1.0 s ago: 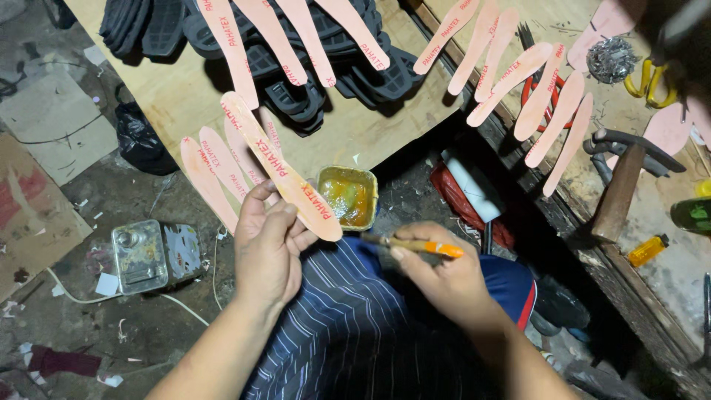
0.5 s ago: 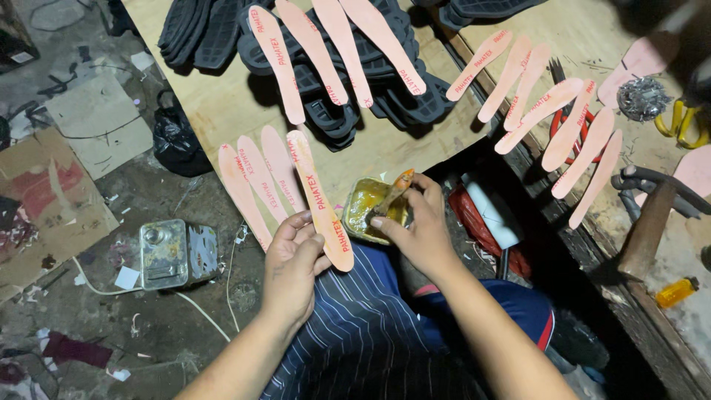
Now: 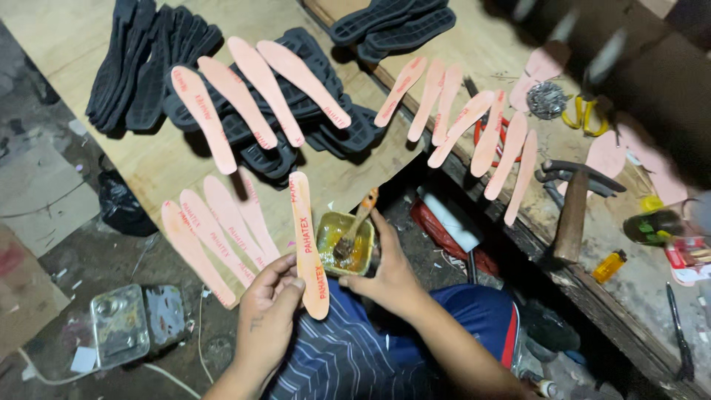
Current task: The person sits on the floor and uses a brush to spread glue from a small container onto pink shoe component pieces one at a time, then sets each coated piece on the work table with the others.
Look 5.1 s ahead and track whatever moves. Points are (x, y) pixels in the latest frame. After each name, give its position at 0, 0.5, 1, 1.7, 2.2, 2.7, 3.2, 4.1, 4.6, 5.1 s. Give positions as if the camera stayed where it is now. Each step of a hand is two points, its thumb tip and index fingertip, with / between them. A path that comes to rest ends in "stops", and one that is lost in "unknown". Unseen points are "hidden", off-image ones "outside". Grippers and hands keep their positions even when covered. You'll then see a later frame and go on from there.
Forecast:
pink printed insole: (308, 244) (392, 86) (383, 60) (384, 67) (387, 100) (387, 100) (387, 100) (387, 100) (387, 100) (402, 87)
glue brush with orange handle: (357, 226) (485, 261) (506, 250) (564, 291) (700, 344) outside outside outside hidden hidden
small yellowish glue container: (344, 244) (458, 276) (474, 268) (508, 301) (602, 331) outside outside (630, 131) (648, 137) (642, 133)
left hand: (300, 277)/(301, 252) (404, 89)/(403, 71) (409, 58)/(405, 57) (421, 68)/(416, 50) (447, 159)/(450, 137) (463, 215)/(463, 195) (424, 253)/(422, 251) (413, 232)/(417, 233) (422, 185)/(421, 172) (427, 105)/(429, 95)
right hand: (345, 282)/(378, 211) (462, 306)/(505, 259) (484, 290)/(524, 251) (527, 330)/(584, 297) (629, 364)/outside outside outside outside (697, 78)/outside (694, 88)/outside

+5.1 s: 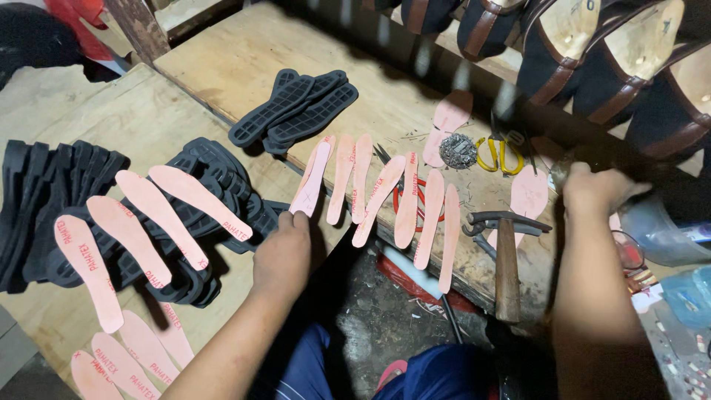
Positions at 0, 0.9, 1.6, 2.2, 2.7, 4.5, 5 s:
pink printed insole: (311, 181) (304, 227) (272, 353) (223, 356) (244, 264) (228, 261) (228, 261)
pink printed insole: (309, 169) (308, 220) (335, 321) (305, 240) (300, 198) (273, 210) (270, 213)
small yellowish glue container: (567, 172) (588, 182) stops
left hand: (296, 241)/(296, 229) (278, 328)/(278, 313) outside outside (182, 353)/(192, 334) unknown
right hand: (578, 157)/(613, 160) (300, 292)/(297, 280) outside (290, 327)/(280, 319) (264, 267)/(267, 247) (259, 260)/(265, 256) (264, 260)/(267, 252)

